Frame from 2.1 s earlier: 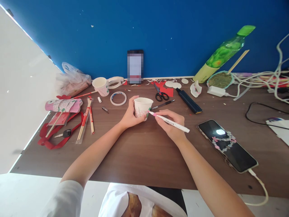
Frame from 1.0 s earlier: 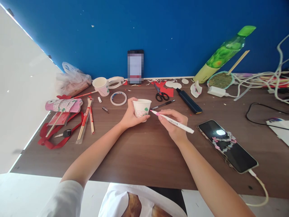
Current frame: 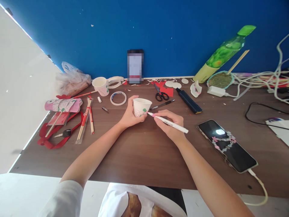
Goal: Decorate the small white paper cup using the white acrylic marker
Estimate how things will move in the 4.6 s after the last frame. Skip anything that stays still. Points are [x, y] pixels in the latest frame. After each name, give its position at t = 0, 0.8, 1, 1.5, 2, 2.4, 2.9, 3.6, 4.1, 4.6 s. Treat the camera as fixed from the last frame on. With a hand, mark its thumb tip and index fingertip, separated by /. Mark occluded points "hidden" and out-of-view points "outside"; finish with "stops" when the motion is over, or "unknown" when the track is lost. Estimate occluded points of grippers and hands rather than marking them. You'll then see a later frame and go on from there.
white acrylic marker with pink collar: [168, 122] [174, 120] [174, 120] [168, 121] [169, 120] [169, 120] [172, 120] [169, 122] [171, 120] [171, 120]
right hand: [155, 117]/[153, 117] [159, 115]/[158, 113] [158, 115]/[159, 114] [154, 116]/[153, 115] [155, 115]/[154, 113] [155, 115]/[155, 114] [158, 114]/[156, 114] [155, 116]/[155, 115] [156, 114]/[156, 113] [156, 113]/[157, 114]

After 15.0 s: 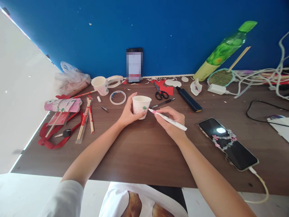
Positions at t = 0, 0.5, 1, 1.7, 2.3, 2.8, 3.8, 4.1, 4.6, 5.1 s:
white acrylic marker with pink collar: [168, 119] [173, 118] [168, 122] [168, 121] [168, 121] [172, 121] [168, 120] [168, 120] [168, 120] [171, 120]
left hand: [148, 113]/[138, 93] [146, 112]/[136, 98] [148, 115]/[140, 95] [148, 115]/[140, 94] [148, 114]/[139, 93] [147, 114]/[138, 98] [148, 114]/[140, 94] [147, 113]/[139, 93] [147, 113]/[136, 91] [147, 112]/[135, 99]
right hand: [155, 114]/[155, 113] [164, 108]/[161, 112] [155, 116]/[156, 116] [156, 116]/[156, 115] [155, 115]/[157, 116] [159, 113]/[160, 114] [156, 115]/[155, 114] [156, 115]/[155, 114] [156, 115]/[156, 115] [158, 114]/[158, 114]

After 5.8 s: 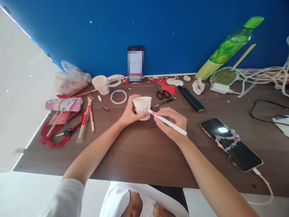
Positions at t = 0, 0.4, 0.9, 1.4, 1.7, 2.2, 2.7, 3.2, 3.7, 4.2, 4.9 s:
white acrylic marker with pink collar: [167, 122] [167, 121] [168, 120] [170, 121] [172, 120] [168, 120] [169, 119] [169, 119] [173, 119] [169, 121] [168, 120]
right hand: [155, 117]/[154, 116] [155, 116]/[154, 115] [157, 115]/[156, 113] [158, 115]/[157, 115] [159, 114]/[160, 114] [156, 116]/[156, 115] [157, 115]/[156, 113] [157, 115]/[157, 113] [159, 113]/[160, 113] [157, 116]/[156, 115] [156, 116]/[155, 115]

